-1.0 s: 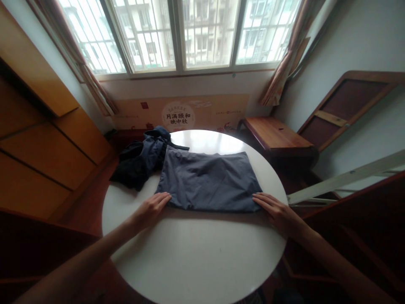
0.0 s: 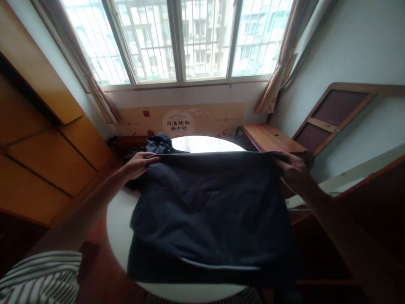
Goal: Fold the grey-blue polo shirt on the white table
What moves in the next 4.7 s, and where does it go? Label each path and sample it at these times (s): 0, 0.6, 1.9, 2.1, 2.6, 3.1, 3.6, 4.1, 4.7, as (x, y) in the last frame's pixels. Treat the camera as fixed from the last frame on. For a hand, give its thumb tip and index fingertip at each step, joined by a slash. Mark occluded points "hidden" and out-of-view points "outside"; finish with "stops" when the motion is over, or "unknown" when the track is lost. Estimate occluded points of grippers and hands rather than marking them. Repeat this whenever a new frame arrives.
grey-blue polo shirt: (212, 211) (209, 211) (210, 202) stops
left hand: (160, 156)/(160, 158) (188, 198)/(188, 184) (179, 165)/(178, 165) (180, 184)/(182, 182) (160, 215)/(167, 208) (159, 218)/(166, 212) (156, 215)/(165, 207) (161, 218)/(169, 212) (162, 222)/(165, 219)

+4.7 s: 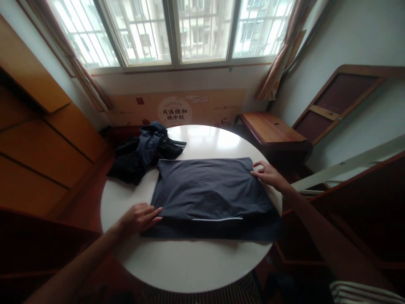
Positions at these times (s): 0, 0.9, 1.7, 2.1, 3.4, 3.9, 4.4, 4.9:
grey-blue polo shirt: (209, 196) (212, 191) (211, 195) (211, 179) (222, 175) (221, 165) (236, 175) (239, 175)
left hand: (158, 216)/(161, 213) (183, 162)/(186, 159) (177, 159)/(178, 159) (188, 147)/(192, 145) (188, 180)/(189, 171) (232, 181)/(233, 159) (273, 217)/(281, 190) (213, 153)/(208, 152)
right hand: (248, 171)/(251, 168) (170, 203)/(171, 200) (244, 158)/(243, 158) (228, 152)/(229, 146) unknown

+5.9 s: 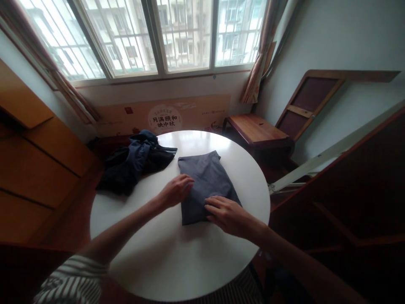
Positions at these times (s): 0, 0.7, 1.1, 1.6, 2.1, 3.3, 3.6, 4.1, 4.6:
left hand: (192, 187)/(195, 182) (205, 223)/(199, 220) (211, 224)/(205, 223) (232, 220)/(225, 214) (188, 233)/(180, 229) (236, 220)/(232, 219) (237, 221)/(232, 219) (201, 227)/(193, 222) (204, 223)/(197, 222)
right hand: (208, 216)/(202, 210) (221, 169)/(220, 169) (214, 154)/(216, 155) (213, 155)/(215, 156) (180, 160)/(180, 158) (209, 155)/(214, 155) (213, 155)/(213, 154) (183, 158)/(182, 158) (187, 155)/(186, 155)

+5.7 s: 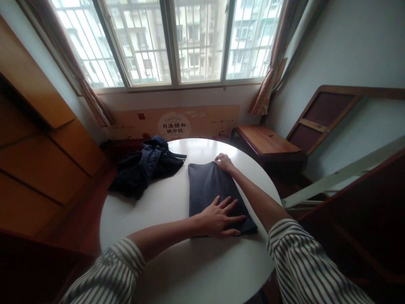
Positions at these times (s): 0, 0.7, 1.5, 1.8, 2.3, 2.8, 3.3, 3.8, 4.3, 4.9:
left hand: (240, 235)/(246, 218) (208, 185)/(206, 174) (218, 175)/(222, 169) unknown
right hand: (215, 162)/(214, 163) (219, 199)/(217, 184) (207, 257)/(189, 235) (193, 222)/(185, 211) (190, 237)/(180, 218) (189, 269)/(181, 249) (225, 216)/(223, 195) (215, 209)/(208, 198) (194, 249)/(182, 221) (226, 192)/(222, 189)

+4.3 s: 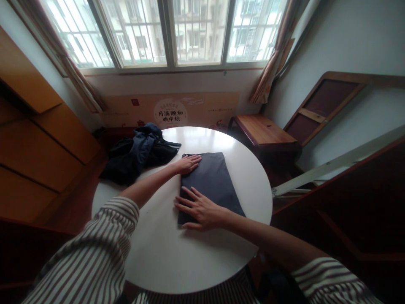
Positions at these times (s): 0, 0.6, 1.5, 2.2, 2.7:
left hand: (198, 165)/(203, 159) (189, 178)/(188, 168) (187, 206)/(191, 191) (188, 221)/(194, 195) (188, 221)/(194, 195)
right hand: (184, 233)/(174, 208) (218, 181)/(214, 178) (215, 156)/(217, 152) (218, 154)/(215, 149) (218, 156)/(219, 151)

